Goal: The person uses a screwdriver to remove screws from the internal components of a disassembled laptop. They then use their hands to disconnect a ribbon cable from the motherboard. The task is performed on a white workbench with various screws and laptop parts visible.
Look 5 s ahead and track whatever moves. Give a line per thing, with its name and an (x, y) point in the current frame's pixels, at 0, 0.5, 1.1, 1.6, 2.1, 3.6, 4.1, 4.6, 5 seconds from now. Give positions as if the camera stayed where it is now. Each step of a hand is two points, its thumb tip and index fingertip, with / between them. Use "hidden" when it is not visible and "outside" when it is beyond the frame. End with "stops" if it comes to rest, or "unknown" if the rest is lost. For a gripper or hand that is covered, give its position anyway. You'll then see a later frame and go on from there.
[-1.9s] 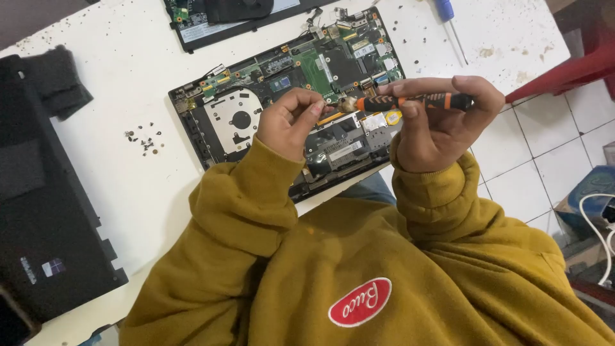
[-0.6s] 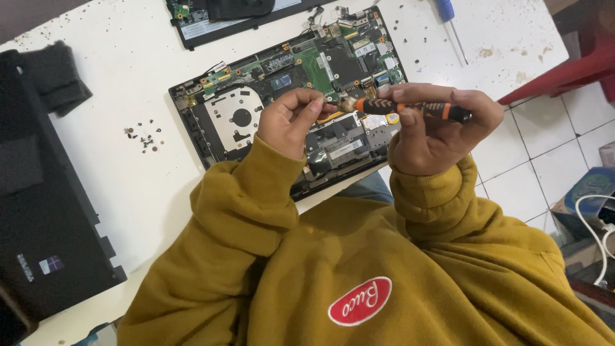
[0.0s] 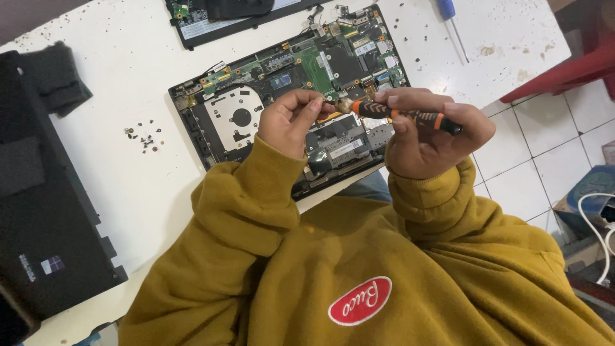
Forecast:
orange and black screwdriver: (398, 113) (401, 108) (417, 104) (404, 90) (399, 87) (376, 85) (361, 83) (349, 81) (346, 82)
left hand: (319, 102)/(325, 101) (319, 103)/(325, 103) (312, 102)/(319, 99) (300, 137)/(283, 139) (307, 142)/(292, 151) (308, 126)/(323, 102) (299, 138)/(325, 101) (302, 130)/(324, 102) (302, 133)/(324, 102)
right hand: (405, 119)/(444, 115) (410, 108)/(451, 105) (424, 97)/(469, 92) (416, 79)/(448, 60) (409, 75)/(439, 55) (374, 79)/(399, 51) (345, 78)/(375, 53) (337, 75)/(350, 43) (356, 74)/(352, 37)

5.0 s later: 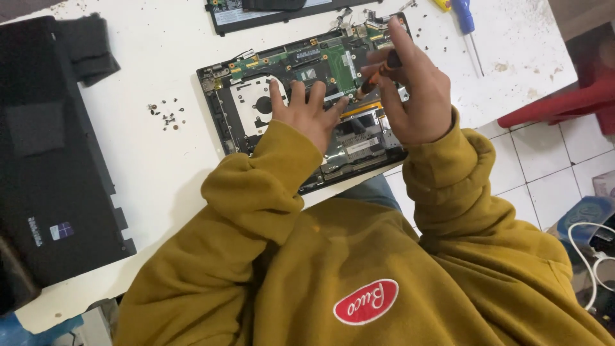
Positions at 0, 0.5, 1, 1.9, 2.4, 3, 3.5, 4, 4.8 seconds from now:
orange and black screwdriver: (379, 74) (379, 77) (387, 90) (393, 90) (394, 86) (392, 78) (378, 70) (383, 81) (381, 85)
right hand: (386, 69)/(393, 29) (382, 68)/(389, 30) (392, 79)/(407, 56) (402, 81)/(421, 58) (399, 76)/(419, 50) (401, 68)/(414, 37) (380, 61)/(382, 10) (394, 72)/(395, 33) (375, 71)/(394, 40)

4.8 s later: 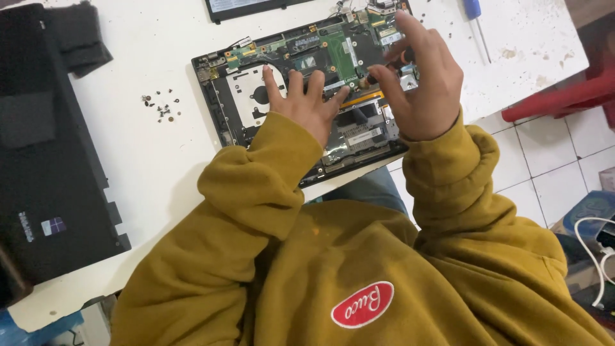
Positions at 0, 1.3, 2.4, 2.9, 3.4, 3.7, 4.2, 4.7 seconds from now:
orange and black screwdriver: (384, 70) (382, 65) (380, 68) (376, 66) (376, 64) (421, 35) (522, 55) (506, 65)
left hand: (320, 122)/(346, 89) (321, 122)/(345, 90) (316, 124)/(346, 90) (317, 124)/(346, 89) (315, 128)/(345, 90) (313, 131)/(344, 91) (325, 99)/(320, 68) (325, 98)/(301, 56)
right hand: (378, 56)/(398, 20) (392, 61)/(401, 4) (384, 66)/(403, 16) (377, 56)/(386, 30) (378, 59)/(385, 28) (420, 34)/outside (522, 47)/(555, 47) (507, 60)/(546, 63)

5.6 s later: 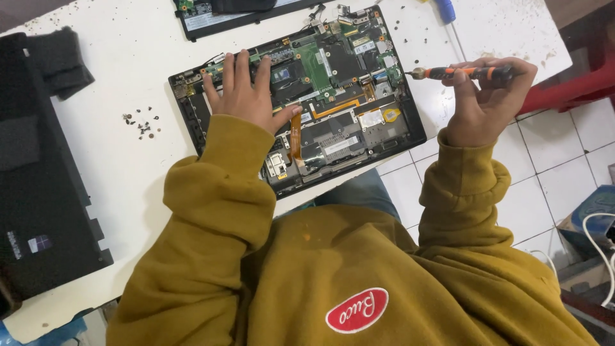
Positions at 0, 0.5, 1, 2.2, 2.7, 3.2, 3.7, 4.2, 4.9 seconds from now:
orange and black screwdriver: (461, 73) (459, 74) (459, 70) (485, 16) (490, 32) (490, 30) (416, 69) (415, 76) (407, 87)
left hand: (299, 105)/(265, 59) (300, 110)/(276, 63) (337, 104)/(349, 83) (333, 109)/(350, 83) (332, 108)/(350, 83) (333, 109)/(349, 82) (335, 83)/(345, 77) (327, 76)/(334, 85) (326, 76)/(332, 84)
right hand: (460, 69)/(494, 67) (457, 73)/(491, 67) (458, 67)/(493, 63) (491, 16)/(526, 10) (500, 36)/(529, 23) (500, 35)/(530, 28) (434, 66)/(461, 51) (433, 72)/(464, 61) (422, 82)/(455, 81)

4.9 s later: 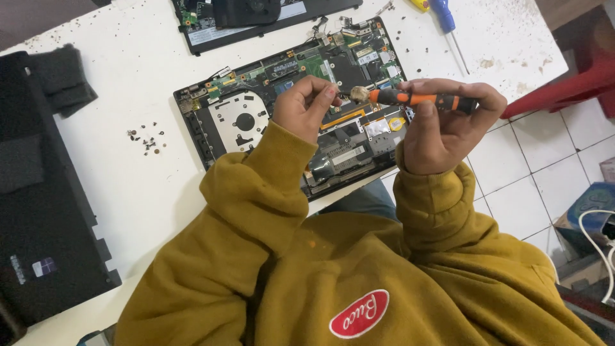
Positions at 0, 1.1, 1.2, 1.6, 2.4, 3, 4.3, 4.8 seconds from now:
orange and black screwdriver: (415, 99) (409, 102) (409, 102) (413, 100) (411, 70) (396, 67) (385, 64) (384, 68)
left hand: (332, 88)/(337, 96) (331, 88)/(336, 98) (331, 88)/(336, 98) (329, 88)/(335, 95) (312, 129)/(345, 95) (319, 130)/(346, 95) (312, 137)/(346, 94) (311, 135)/(346, 95)
right hand: (430, 94)/(464, 93) (420, 103)/(456, 99) (421, 101)/(457, 96) (428, 99)/(464, 91) (411, 60)/(442, 36) (396, 58)/(422, 30) (398, 49)/(402, 19) (383, 56)/(398, 27)

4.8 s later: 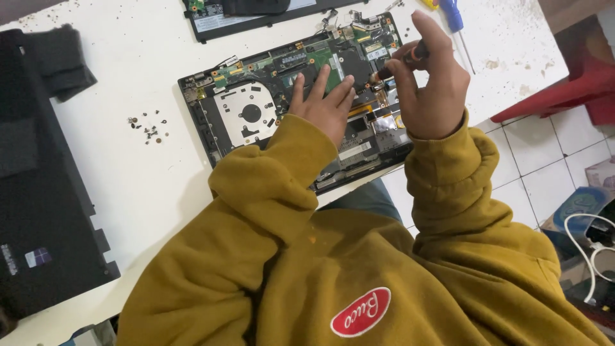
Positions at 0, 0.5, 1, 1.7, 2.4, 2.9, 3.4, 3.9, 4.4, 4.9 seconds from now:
orange and black screwdriver: (398, 63) (417, 77) (424, 81) (432, 86) (433, 87) (435, 83) (432, 88) (432, 71) (411, 68) (407, 67)
left hand: (317, 130)/(354, 90) (350, 93)/(350, 86) (354, 96)/(355, 95) (352, 93)/(355, 93) (351, 91)/(356, 89) (349, 89)/(356, 87) (349, 88)/(355, 86) (339, 117)/(354, 92) (346, 107)/(356, 92) (332, 120)/(355, 100)
right hand: (396, 52)/(417, 22) (420, 67)/(459, 38) (425, 71)/(469, 43) (442, 78)/(490, 57) (444, 80)/(495, 58) (449, 78)/(497, 57) (445, 84)/(495, 63) (432, 59)/(484, 33) (412, 57)/(441, 29) (407, 55)/(435, 27)

